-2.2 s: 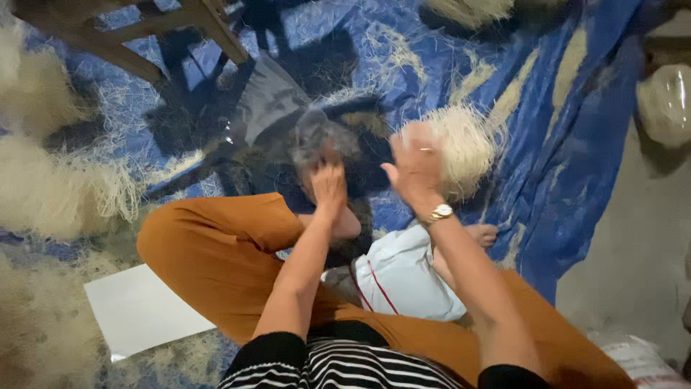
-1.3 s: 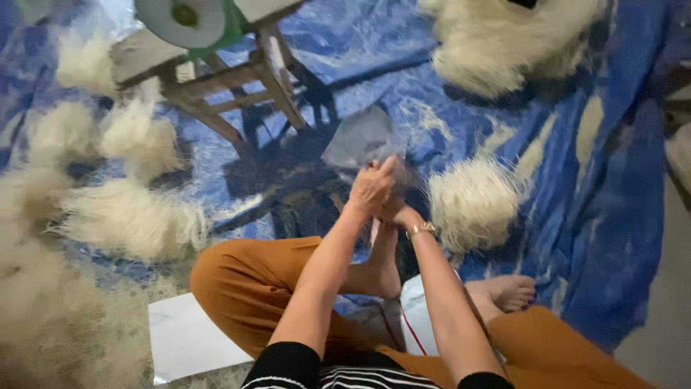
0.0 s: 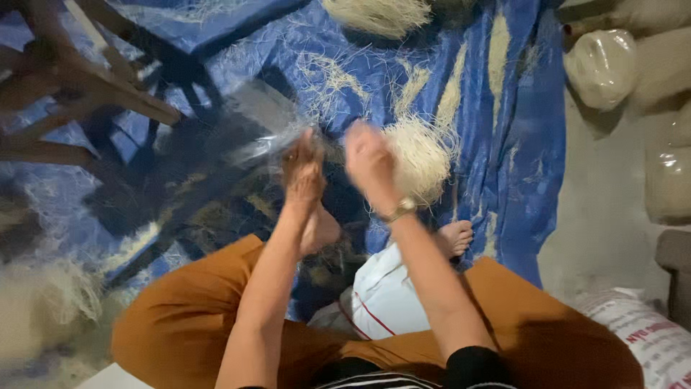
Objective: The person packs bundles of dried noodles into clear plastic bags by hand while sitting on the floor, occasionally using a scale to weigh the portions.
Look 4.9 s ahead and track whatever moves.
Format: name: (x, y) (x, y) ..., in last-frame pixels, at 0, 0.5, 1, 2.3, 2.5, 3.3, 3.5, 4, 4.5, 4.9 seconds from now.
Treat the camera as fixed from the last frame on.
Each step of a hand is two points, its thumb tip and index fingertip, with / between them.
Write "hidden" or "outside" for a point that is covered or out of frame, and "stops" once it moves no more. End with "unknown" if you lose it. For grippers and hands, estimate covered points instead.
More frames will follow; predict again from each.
clear plastic bag: (259, 128) (270, 129) (270, 129) (270, 129) (270, 129) (270, 129) (270, 129) (272, 126) (267, 118) (276, 111)
bundle of dried noodles: (416, 162) (407, 185) (410, 196) (353, 209) (355, 207) (335, 181) (330, 193) (328, 196) stops
left hand: (321, 156)/(324, 134) (419, 180)/(365, 175) (424, 206)/(376, 187) (377, 234)/(335, 200) (361, 244)/(336, 201) (371, 207)/(340, 200) (348, 214)/(328, 204) (286, 181)/(277, 170) (307, 155)/(305, 158) (318, 152)/(333, 135)
right hand: (353, 141)/(363, 137) (410, 154)/(431, 150) (416, 166)/(420, 166) (367, 234)/(350, 172) (368, 233)/(354, 171) (345, 212)/(333, 147) (342, 230)/(338, 158) (326, 231)/(333, 168) (325, 229)/(332, 169) (331, 221)/(327, 184)

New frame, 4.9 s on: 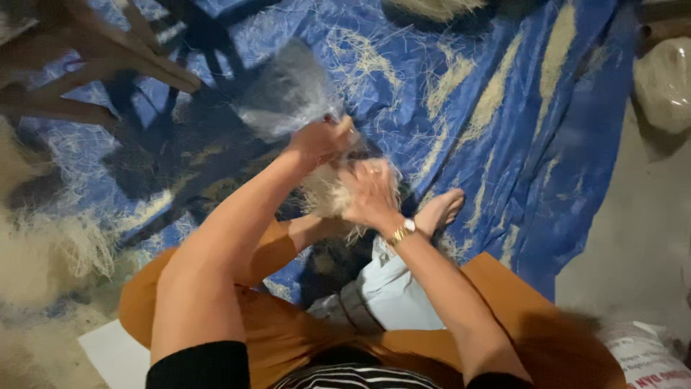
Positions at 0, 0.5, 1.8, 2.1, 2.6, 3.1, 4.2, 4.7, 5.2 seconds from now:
clear plastic bag: (294, 95) (286, 99) (285, 120) (281, 127) (276, 119) (278, 119) (286, 108) stops
bundle of dried noodles: (343, 192) (350, 188) (352, 172) (355, 172) (349, 165) (358, 163) (351, 149) stops
left hand: (335, 141)/(353, 124) (344, 148)/(341, 128) (317, 160)/(306, 162) (332, 189)/(311, 171) (329, 167)/(313, 162) (332, 175)/(321, 165) (304, 154)/(301, 154) (300, 166)/(298, 174) (302, 169)/(296, 169)
right hand: (340, 214)/(341, 176) (338, 178)/(353, 171) (353, 161)/(345, 147) (356, 163)/(346, 150) (356, 158)/(347, 141) (353, 146)/(351, 138) (352, 169)/(354, 121) (351, 168)/(356, 122) (340, 176)/(356, 124)

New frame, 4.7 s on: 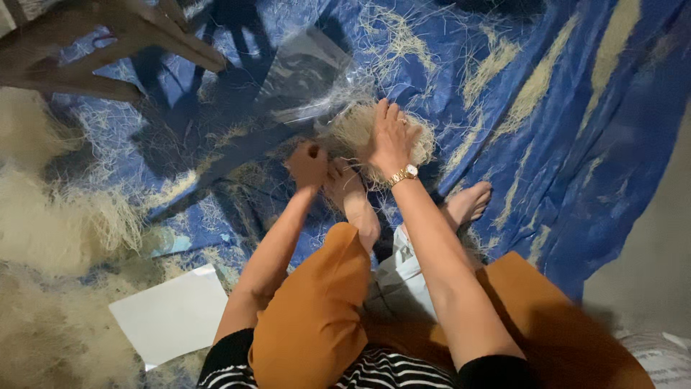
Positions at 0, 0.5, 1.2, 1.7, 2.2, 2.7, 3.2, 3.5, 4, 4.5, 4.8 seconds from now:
clear plastic bag: (313, 84) (311, 88) (312, 85) (311, 84) (308, 82) (314, 82) (320, 78) (311, 75) (306, 89) (307, 80) (303, 101)
bundle of dried noodles: (378, 134) (376, 136) (376, 137) (378, 138) (371, 138) (366, 154) (356, 162) (352, 149) (352, 146) (372, 142) (371, 138)
left hand: (323, 149)/(320, 157) (324, 152)/(318, 152) (333, 152)/(328, 152) (332, 157)/(333, 160) (326, 134)/(321, 141) (349, 115)/(347, 105) (380, 134)/(372, 141) (315, 113)/(316, 113) (317, 131)/(318, 134) (340, 133)/(335, 130) (319, 149)/(321, 146)
right hand: (376, 154)/(384, 106) (363, 161)/(385, 108) (360, 160)/(384, 109) (357, 158)/(383, 111) (361, 172)/(377, 108) (371, 177)/(384, 123) (362, 176)/(362, 143) (359, 158)/(372, 120) (346, 143)/(364, 127) (325, 179)/(354, 127) (345, 142)/(366, 111)

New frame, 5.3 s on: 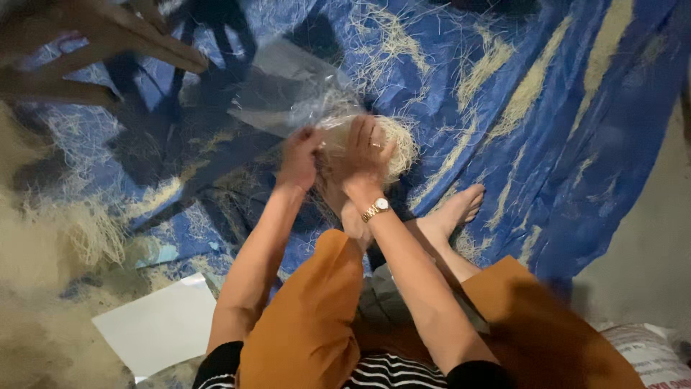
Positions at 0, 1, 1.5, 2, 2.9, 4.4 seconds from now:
clear plastic bag: (297, 95) (294, 90) (295, 98) (296, 103) (311, 92) (366, 77)
bundle of dried noodles: (367, 143) (368, 146) (367, 145) (357, 131) (352, 118) (379, 132)
left hand: (328, 136)/(323, 140) (352, 144)/(352, 121) (358, 140)/(360, 129) (353, 164)/(345, 139) (337, 164)/(340, 161) (368, 145)/(379, 115)
right hand: (344, 143)/(362, 120) (363, 167)/(388, 122) (361, 155)/(403, 100) (363, 169)/(374, 127) (354, 140)/(384, 109) (374, 176)/(406, 133)

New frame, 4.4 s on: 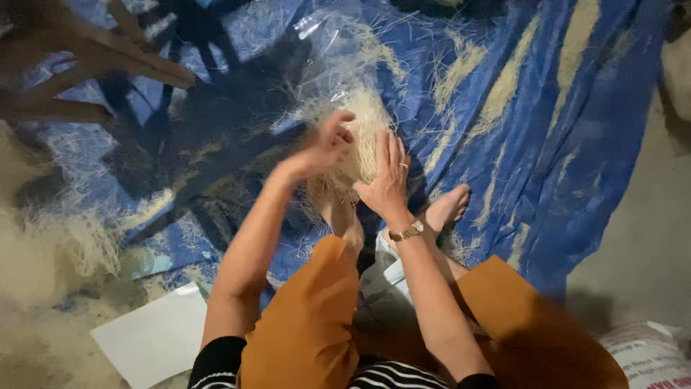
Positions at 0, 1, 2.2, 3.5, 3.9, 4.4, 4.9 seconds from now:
clear plastic bag: (337, 86) (328, 84) (329, 77) (307, 71) (313, 70) (326, 77) (358, 99)
bundle of dried noodles: (356, 138) (346, 120) (345, 111) (328, 106) (325, 106) (332, 109) (365, 131)
left hand: (345, 151)/(352, 121) (341, 164)/(340, 163) (333, 158)/(333, 162) (344, 128)/(338, 116) (359, 137)/(356, 141) (361, 149)/(365, 145) (343, 170)/(336, 155)
right hand: (355, 182)/(382, 137) (356, 169)/(354, 141) (350, 140)/(363, 113) (360, 151)/(362, 105) (349, 147)/(354, 124) (364, 128)/(366, 124) (390, 159)/(390, 156)

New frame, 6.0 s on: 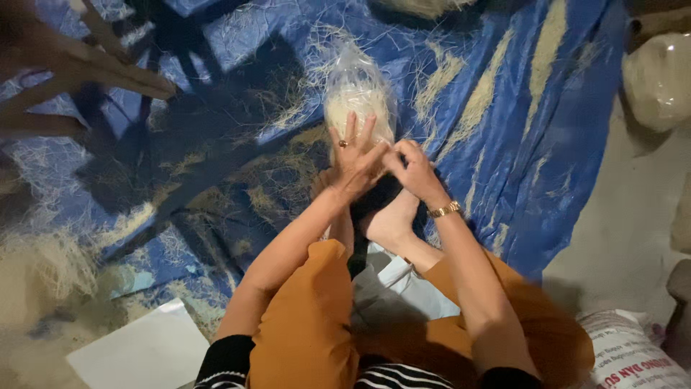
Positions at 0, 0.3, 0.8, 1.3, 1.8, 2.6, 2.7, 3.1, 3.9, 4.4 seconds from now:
clear plastic bag: (358, 103) (355, 95) (377, 169) (399, 171) (416, 163) (411, 146) (411, 147) (395, 173) (381, 184) (391, 174)
bundle of dried noodles: (358, 121) (358, 123) (378, 190) (397, 189) (412, 182) (408, 165) (407, 165) (394, 180) (382, 188) (391, 175)
left hand: (397, 169)/(390, 150) (381, 181)/(382, 141) (409, 202)/(404, 183) (383, 191)/(388, 175) (426, 206)/(423, 198) (423, 193)/(414, 175) (417, 186)/(412, 174) (369, 189)/(368, 166) (358, 162)/(361, 162) (342, 165)/(334, 160)
right hand: (385, 163)/(391, 163) (370, 166)/(385, 162) (391, 206)/(392, 200) (412, 213)/(424, 202) (441, 186)/(433, 180) (420, 207)/(425, 205) (415, 217)/(431, 198) (403, 205)/(420, 175) (413, 186)/(412, 178) (448, 194)/(449, 200)

